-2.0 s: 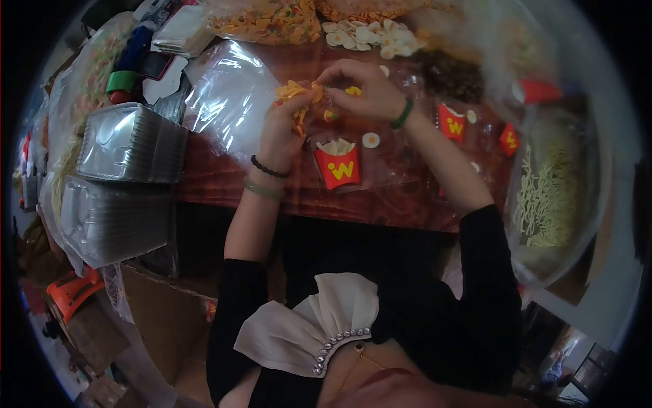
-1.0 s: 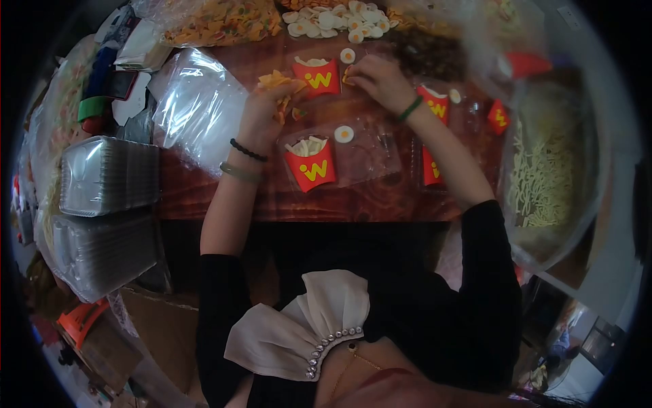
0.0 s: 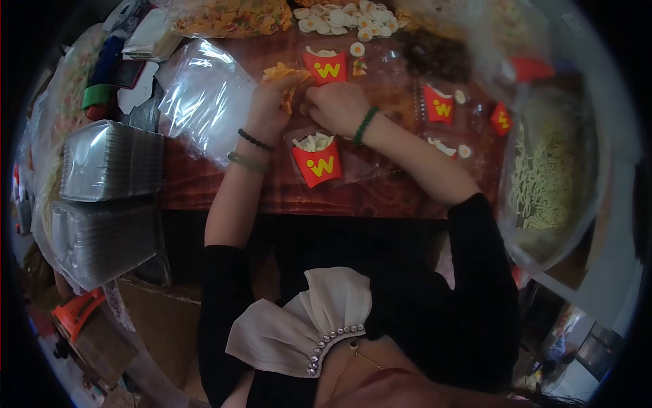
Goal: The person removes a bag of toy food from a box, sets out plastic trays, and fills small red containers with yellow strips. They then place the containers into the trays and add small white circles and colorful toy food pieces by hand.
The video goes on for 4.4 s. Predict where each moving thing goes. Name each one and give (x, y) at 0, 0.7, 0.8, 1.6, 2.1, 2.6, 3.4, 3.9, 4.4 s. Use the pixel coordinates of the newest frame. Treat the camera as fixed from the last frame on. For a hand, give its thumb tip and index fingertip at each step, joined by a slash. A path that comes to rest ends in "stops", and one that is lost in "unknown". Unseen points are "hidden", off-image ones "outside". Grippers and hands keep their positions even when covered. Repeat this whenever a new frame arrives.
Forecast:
handful of toy pizza slices: (283, 82) (297, 79) (299, 76) (319, 79) (326, 83) (329, 88) (342, 96) (344, 140) (320, 104)
toy pizza slice: (305, 106) (320, 117) (320, 117) (356, 76) hidden hidden hidden hidden hidden
left hand: (295, 74)/(297, 67) (290, 55)/(306, 59) (288, 53)/(306, 56) (309, 58)/(324, 58) (320, 59)/(338, 61) (324, 65)/(341, 67) (337, 70)/(353, 74) (343, 113)/(359, 119) (319, 79)/(331, 81)
right hand: (310, 110)/(319, 106) (356, 77)/(358, 73) (339, 96)/(339, 91) (367, 78)/(365, 71) (373, 62)/(373, 58) (377, 82)/(375, 76) (368, 81)/(364, 72) (379, 77)/(374, 71) (367, 70)/(364, 64)

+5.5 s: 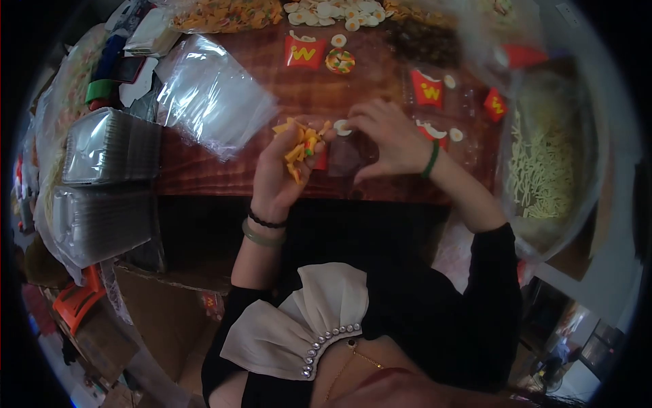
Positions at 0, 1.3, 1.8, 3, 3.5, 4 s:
handful of toy pizza slices: (301, 149) (332, 162) (352, 160) (343, 170) (341, 170) (334, 166)
clear plastic tray with red fries box and toy egg: (341, 151) (354, 124) (345, 133) (338, 123) stops
left hand: (290, 123)/(309, 119) (333, 142)/(348, 136) (355, 142)/(366, 141) (342, 149)/(356, 141) (339, 150)/(352, 141) (323, 145)/(341, 133)
right hand: (361, 167)/(354, 128) (377, 105)/(373, 94) (354, 119)/(349, 111) (355, 127)/(350, 122) stops

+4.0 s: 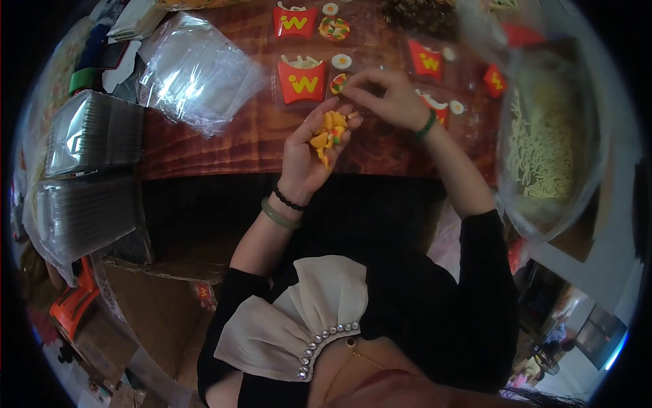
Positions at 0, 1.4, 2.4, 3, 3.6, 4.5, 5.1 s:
handful of toy pizza slices: (329, 136) (311, 138) (324, 126) (337, 133) (325, 124) (336, 127) (338, 128)
left hand: (317, 112)/(335, 101) (290, 109)/(320, 104) (306, 103)/(330, 93) (333, 103)/(346, 97) (312, 98)/(329, 88) (332, 101)/(341, 92) (333, 99)/(342, 91)
right hand: (351, 96)/(348, 89) (357, 104)/(362, 96) (358, 112)/(361, 99) (353, 100)/(346, 96) (355, 89)/(353, 83) (361, 89)/(358, 83) (361, 104)/(365, 96)

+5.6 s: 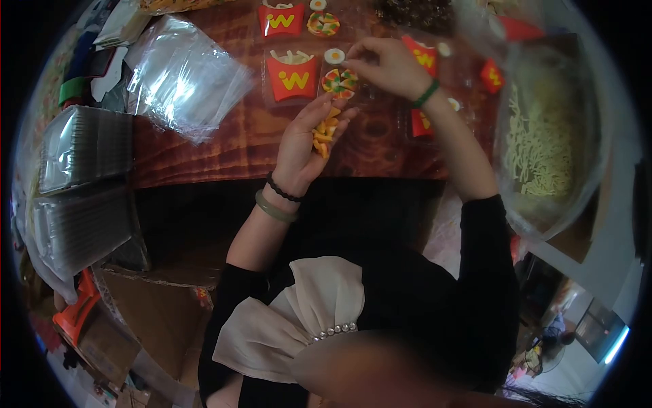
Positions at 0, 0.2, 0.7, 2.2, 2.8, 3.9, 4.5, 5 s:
handful of toy pizza slices: (326, 131) (327, 131) (322, 127) (434, 81) (409, 72) (441, 93) (448, 182) (449, 134)
left hand: (325, 103)/(333, 93) (324, 104)/(333, 92) (312, 101)/(330, 91) (432, 57)/(452, 64) (412, 49)/(424, 53) (463, 73)/(461, 83) (476, 169)/(470, 175) (457, 99)/(473, 119)
right hand: (347, 66)/(351, 58) (351, 75)/(348, 69) (348, 86)/(345, 76) (457, 73)/(456, 69) (457, 72)/(457, 67) (474, 79)/(478, 73) (455, 75)/(454, 69) (477, 113)/(473, 104)

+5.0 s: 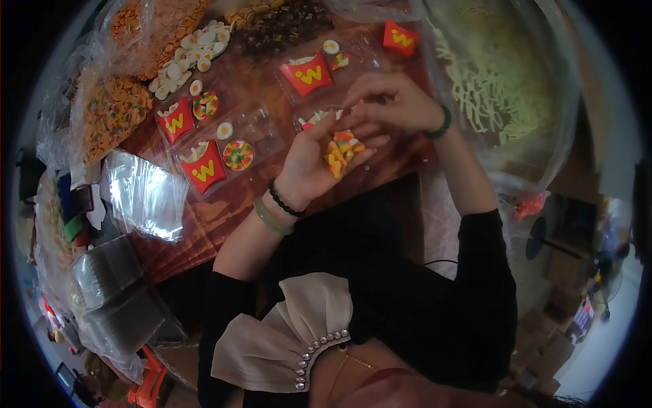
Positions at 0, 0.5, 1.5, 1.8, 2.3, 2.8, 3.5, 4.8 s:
handful of toy pizza slices: (342, 151) (333, 140) (291, 108) (291, 109) (292, 108) (293, 108) (292, 106) (414, 166)
left hand: (333, 110)/(366, 116) (327, 100)/(349, 106) (287, 77)/(303, 81) (287, 76)/(302, 80) (288, 78)/(302, 80) (290, 78)/(303, 80) (290, 77)/(304, 80) (407, 136)/(435, 137)
right hand: (359, 112)/(352, 104) (350, 119)/(346, 108) (346, 69)/(348, 65) (348, 71)/(351, 67) (354, 71)/(349, 63) (354, 74)/(352, 68) (352, 68)/(344, 66) (473, 175)/(475, 163)

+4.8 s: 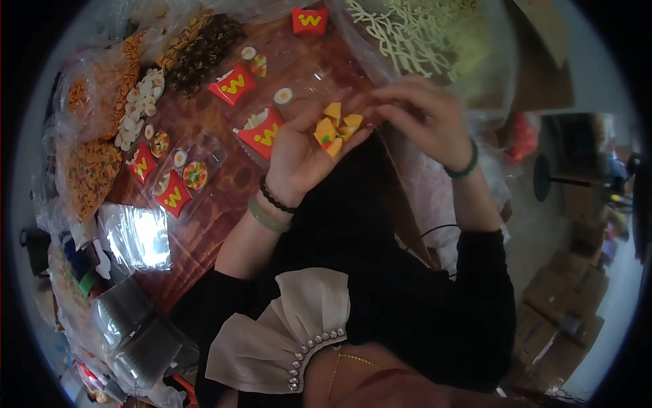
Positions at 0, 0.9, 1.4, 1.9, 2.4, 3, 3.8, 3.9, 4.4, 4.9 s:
handful of toy pizza slices: (335, 130) (244, 116) (232, 100) (236, 106) (235, 107) (243, 93) (249, 115) (250, 113) (275, 126) (282, 146)
left hand: (316, 104)/(347, 94) (239, 90)/(254, 83) (218, 82)/(239, 73) (230, 83)/(251, 74) (230, 83)/(247, 75) (226, 73)/(249, 63) (233, 93)/(258, 82) (232, 94)/(256, 81) (264, 117)/(280, 108) (287, 139)/(295, 131)
right hand: (386, 112)/(382, 99) (272, 66)/(272, 62) (263, 65)/(262, 60) (273, 47)/(271, 46) (267, 60)/(267, 58) (247, 78)/(246, 78) (268, 53)/(266, 49) (263, 55)/(260, 49) (289, 121)/(276, 110) (302, 141)/(293, 136)

